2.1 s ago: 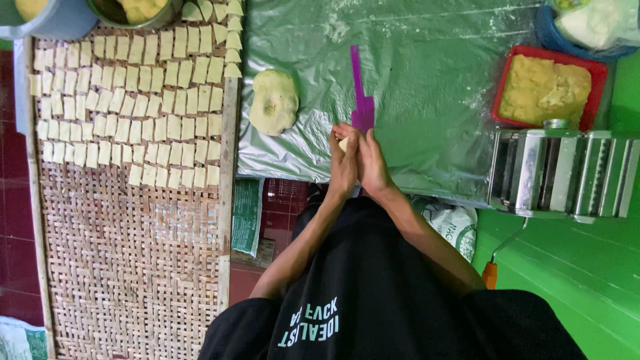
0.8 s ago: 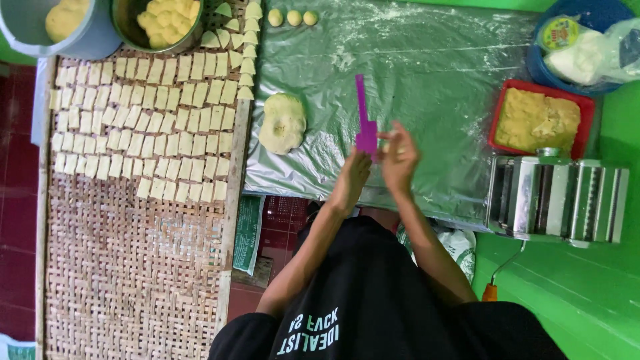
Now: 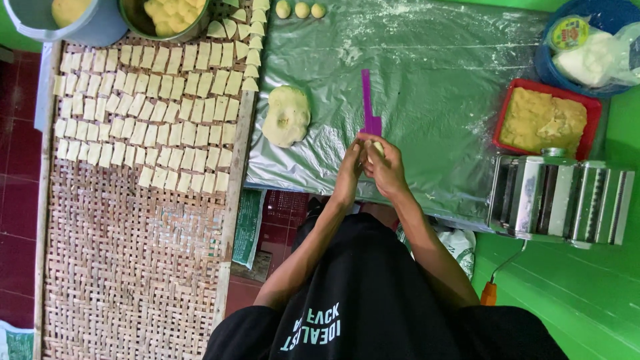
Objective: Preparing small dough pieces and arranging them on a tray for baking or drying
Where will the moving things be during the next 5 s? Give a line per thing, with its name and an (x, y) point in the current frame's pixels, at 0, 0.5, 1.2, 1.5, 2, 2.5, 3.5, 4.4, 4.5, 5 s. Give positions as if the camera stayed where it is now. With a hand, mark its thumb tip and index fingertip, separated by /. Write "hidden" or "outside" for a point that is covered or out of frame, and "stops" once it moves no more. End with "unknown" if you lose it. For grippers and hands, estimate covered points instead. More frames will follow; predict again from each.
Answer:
small pale yellow dough piece: (378, 148) (364, 149) (357, 153) (358, 156) (360, 158) (359, 157) (373, 162) (378, 164) (379, 164) (370, 161)
left hand: (358, 143)/(361, 134) (375, 154)/(364, 140) (345, 141)/(358, 161) (348, 143)/(361, 162) (361, 161)/(364, 157) (354, 153)/(357, 161) (365, 150)/(374, 162) (378, 152)/(387, 174) (375, 155)/(386, 173) (389, 172)/(378, 172)
right hand: (367, 143)/(359, 134) (382, 137)/(356, 123) (350, 173)/(358, 131) (350, 166)/(351, 138) (362, 149)/(354, 144) (357, 165)/(357, 146) (358, 180)/(360, 143) (369, 176)/(362, 133) (369, 178)/(365, 134) (370, 167)/(369, 152)

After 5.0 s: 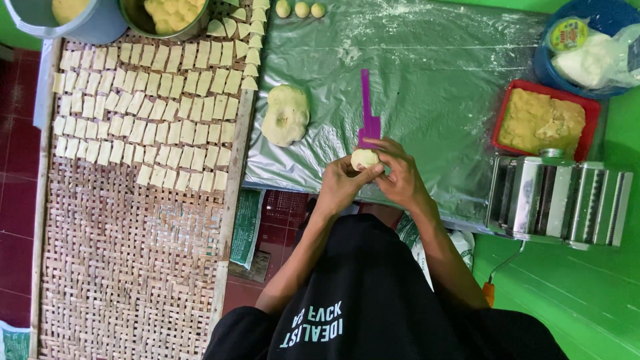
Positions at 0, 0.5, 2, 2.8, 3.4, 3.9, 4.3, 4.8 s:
left hand: (383, 169)/(372, 170) (369, 153)/(377, 176) (364, 154)/(367, 155) (375, 170)/(372, 164) (380, 170)/(374, 159) (377, 167)/(370, 161) (365, 160)/(365, 162) (362, 154)/(359, 151)
right hand: (364, 165)/(362, 150) (364, 175)/(357, 134) (354, 166)/(350, 134) (355, 165)/(346, 146) (350, 168)/(346, 141) (347, 166)/(340, 146) (349, 170)/(342, 140) (352, 164)/(350, 133)

